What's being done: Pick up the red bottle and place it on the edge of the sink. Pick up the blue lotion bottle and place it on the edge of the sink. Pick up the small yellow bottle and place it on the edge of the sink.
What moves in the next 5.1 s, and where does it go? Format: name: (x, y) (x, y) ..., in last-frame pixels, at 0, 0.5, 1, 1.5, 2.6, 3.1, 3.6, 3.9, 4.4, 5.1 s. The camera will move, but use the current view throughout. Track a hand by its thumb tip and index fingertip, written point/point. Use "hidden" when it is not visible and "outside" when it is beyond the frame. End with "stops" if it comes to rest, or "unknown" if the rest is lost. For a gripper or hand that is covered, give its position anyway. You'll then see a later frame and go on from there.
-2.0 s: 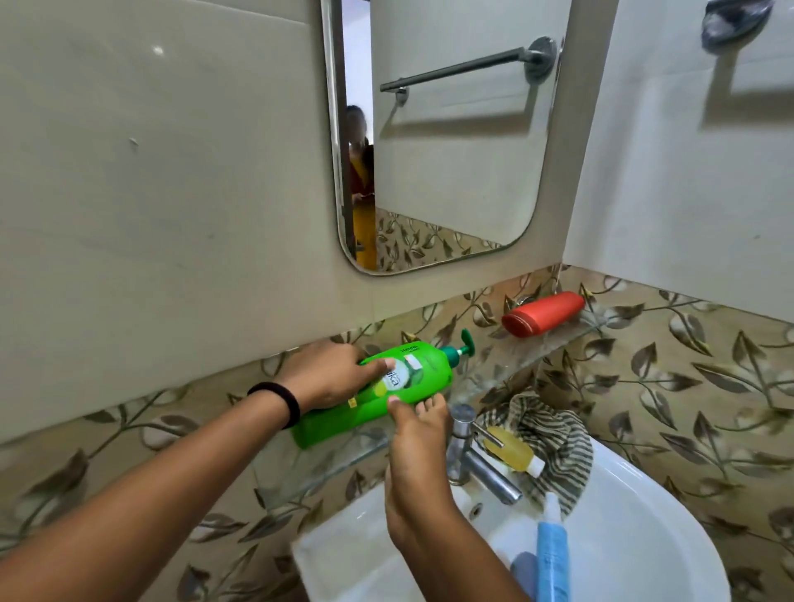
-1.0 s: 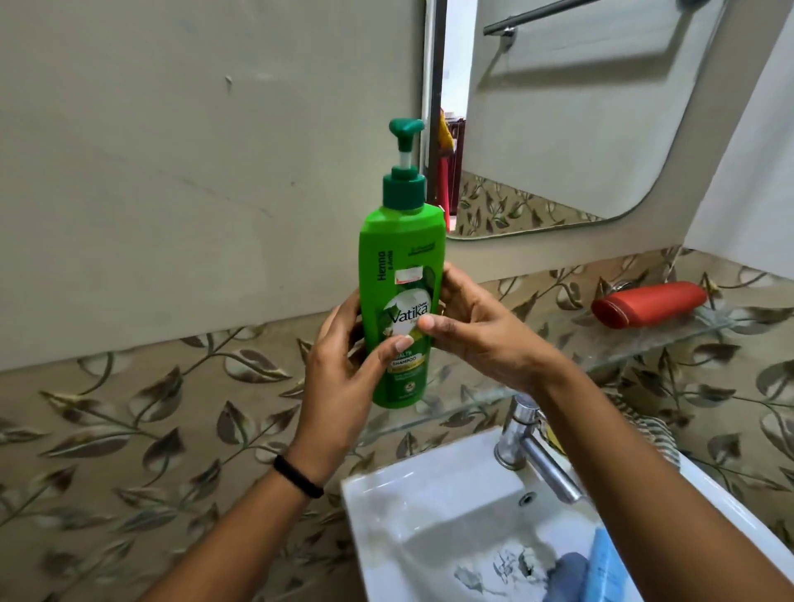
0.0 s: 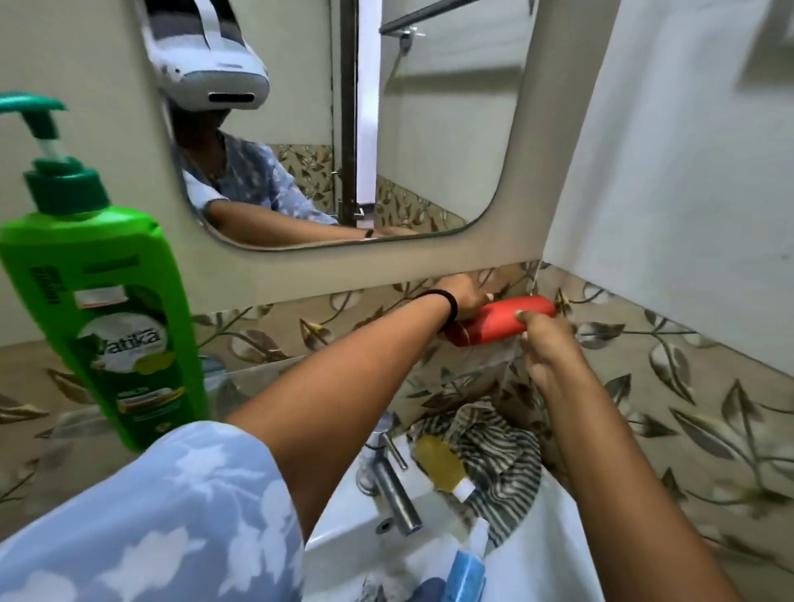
red bottle: (501, 319) (473, 305) (335, 292) (324, 294) stops
blue lotion pump bottle: (466, 572) (466, 572) (466, 572) (466, 572) (485, 589) (525, 455) (444, 287) (438, 287) stops
small yellow bottle: (442, 464) (442, 464) (442, 464) (442, 464) (442, 464) (442, 464) (442, 464) (442, 464) (442, 464) (495, 450)
left hand: (494, 299)/(470, 312) (471, 325)/(457, 301) (335, 337)/(315, 293) (323, 346)/(301, 300) outside/(479, 585) (529, 530)/(515, 450) (454, 339)/(439, 301) (447, 336)/(428, 301) (436, 449)/(431, 401) (493, 474)/(479, 432)
right hand: (514, 315)/(524, 316) (469, 312)/(466, 299) (336, 317)/(333, 277) (325, 334)/(324, 292) outside/(488, 592) (492, 522)/(504, 451) (429, 318)/(437, 277) (425, 319)/(433, 279) (464, 428)/(484, 414) (466, 459)/(503, 436)

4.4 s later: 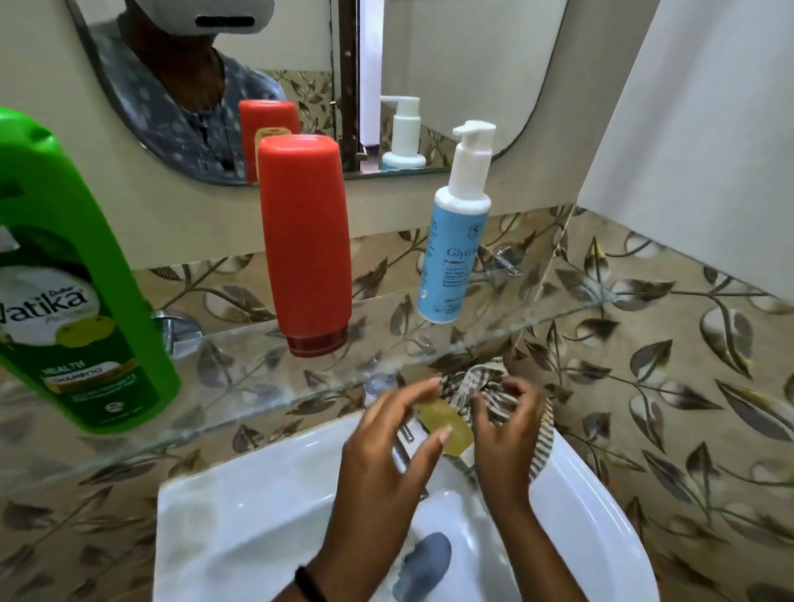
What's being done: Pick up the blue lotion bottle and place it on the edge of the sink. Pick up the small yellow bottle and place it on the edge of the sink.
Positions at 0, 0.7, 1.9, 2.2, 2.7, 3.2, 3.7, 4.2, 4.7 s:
red bottle: (306, 243) (306, 243) (306, 243) (306, 243) (267, 247) (249, 268) stops
blue lotion pump bottle: (453, 242) (453, 242) (453, 242) (453, 242) (453, 242) (453, 242) (408, 250) (385, 254) (381, 264)
small yellow bottle: (449, 428) (512, 423) (523, 251) (523, 251) (523, 251) (523, 251) (523, 251) (523, 251) (497, 255)
left hand: (449, 429)/(444, 375) (512, 454)/(497, 405) (520, 332)/(507, 260) (332, 318)/(256, 280) (267, 305)/(231, 255) (264, 409)/(158, 320) (390, 335)/(344, 257) (414, 288)/(375, 240) (416, 381)/(336, 290)
right hand: (476, 396)/(499, 381) (479, 431)/(522, 408) (500, 269)/(568, 241) (383, 334)/(416, 294) (278, 353)/(293, 291) (428, 278)/(508, 239) (362, 303)/(414, 263) (502, 277)/(581, 246) (462, 287)/(498, 260)

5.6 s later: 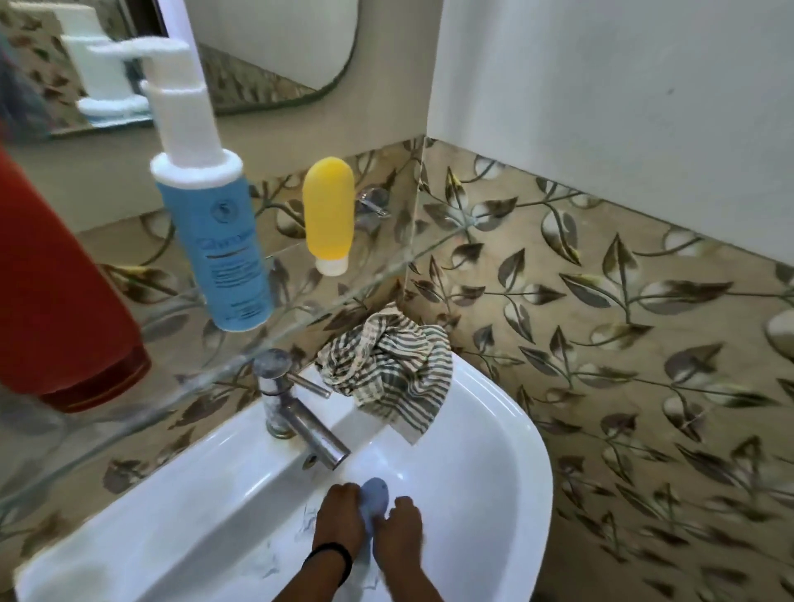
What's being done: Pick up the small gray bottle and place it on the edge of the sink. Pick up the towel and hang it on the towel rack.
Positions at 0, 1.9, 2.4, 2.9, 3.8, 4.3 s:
small gray bottle: (373, 501) (414, 199) (380, 204) (392, 191) stops
striped checked towel: (392, 366) (392, 366) (392, 366) (392, 366) (380, 376) (573, 473)
left hand: (371, 495)/(362, 510) (368, 546)/(366, 507) (335, 527)/(334, 509) (318, 531)/(305, 487) (339, 420)/(349, 397) (509, 313)/(517, 325)
right hand: (375, 506)/(386, 517) (378, 209)/(430, 169) (356, 232)/(394, 181) (372, 231)/(417, 173) (399, 328)/(384, 313) (582, 303)/(569, 288)

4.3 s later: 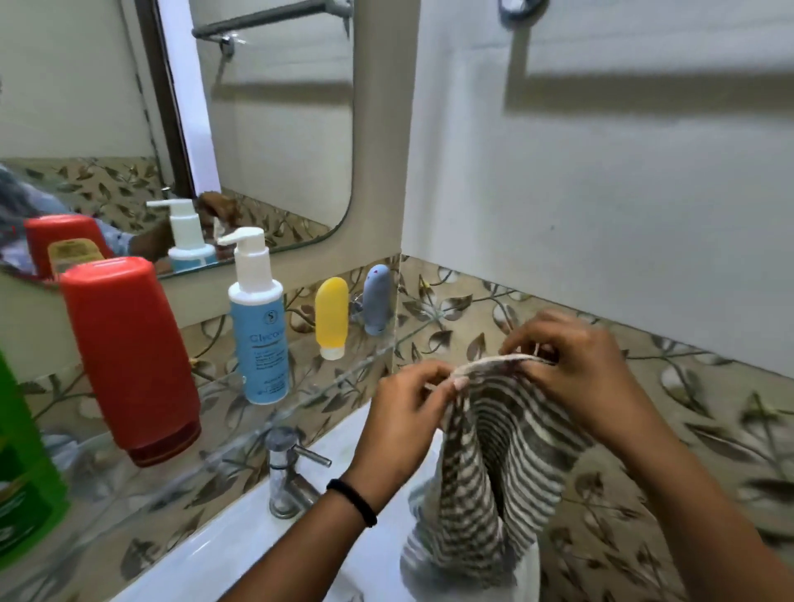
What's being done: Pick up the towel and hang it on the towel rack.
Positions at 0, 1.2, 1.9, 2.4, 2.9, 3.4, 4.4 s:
striped checked towel: (494, 465) outside outside outside (777, 171) outside (775, 121)
left hand: (461, 376)/(468, 385) (560, 311)/(610, 344) unknown
right hand: (509, 366)/(495, 355) outside unknown

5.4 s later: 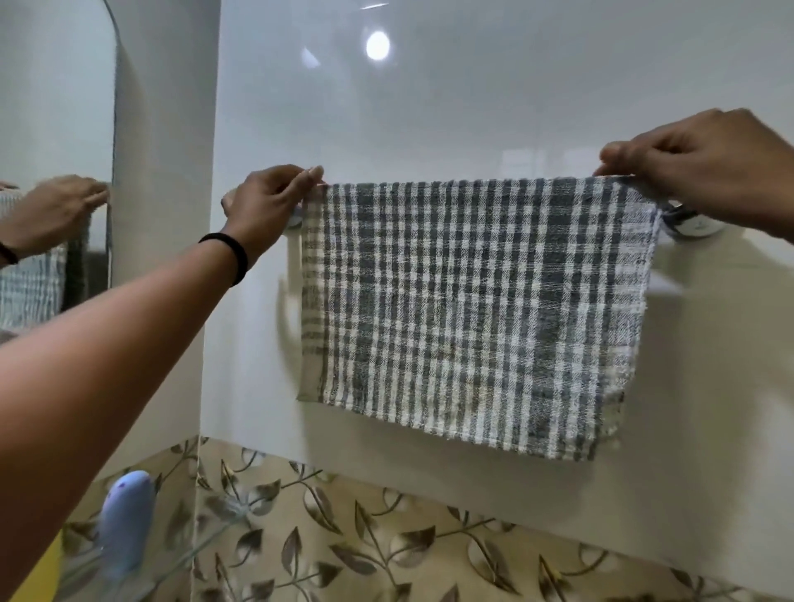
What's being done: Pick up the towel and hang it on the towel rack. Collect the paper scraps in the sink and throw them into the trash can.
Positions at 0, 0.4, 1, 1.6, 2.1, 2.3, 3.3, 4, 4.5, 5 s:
left hand: (322, 160)/(325, 192) (288, 228)/(290, 225) unknown
right hand: (598, 144)/(593, 168) (576, 187)/(568, 187) outside outside outside outside unknown

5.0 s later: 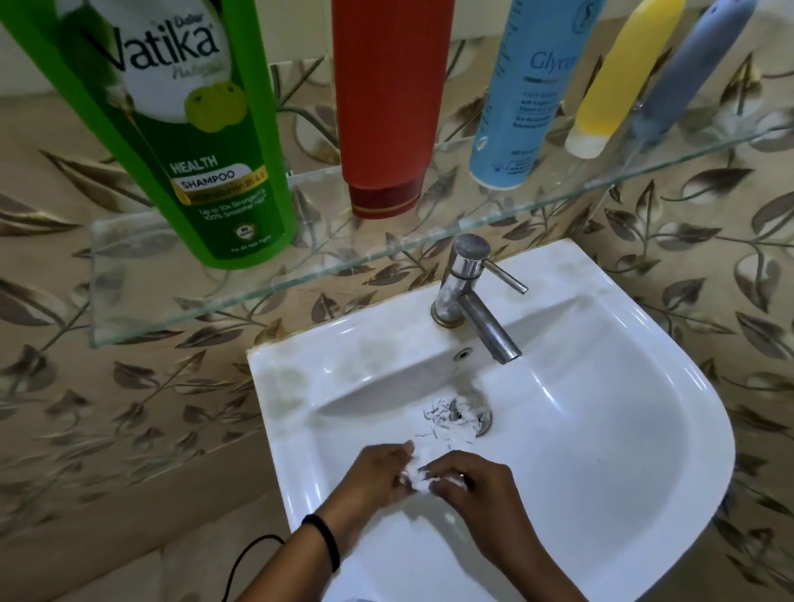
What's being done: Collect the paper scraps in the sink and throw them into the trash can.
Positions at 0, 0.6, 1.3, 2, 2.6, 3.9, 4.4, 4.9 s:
white paper scraps: (428, 457) (395, 451) (385, 433) (402, 451) (390, 469) (424, 427) (536, 490) outside
left hand: (415, 444)/(431, 463) (396, 433)/(400, 439) (386, 413)/(395, 418) (396, 427)/(410, 422) (385, 415)/(391, 445) (408, 388)/(442, 403) (545, 477)/(575, 479) outside
right hand: (433, 487)/(422, 480) (451, 445)/(459, 430) (434, 465)/(423, 462) (419, 470)/(407, 458) (452, 427)/(437, 415) (437, 436)/(429, 419) (562, 503)/(570, 478) outside

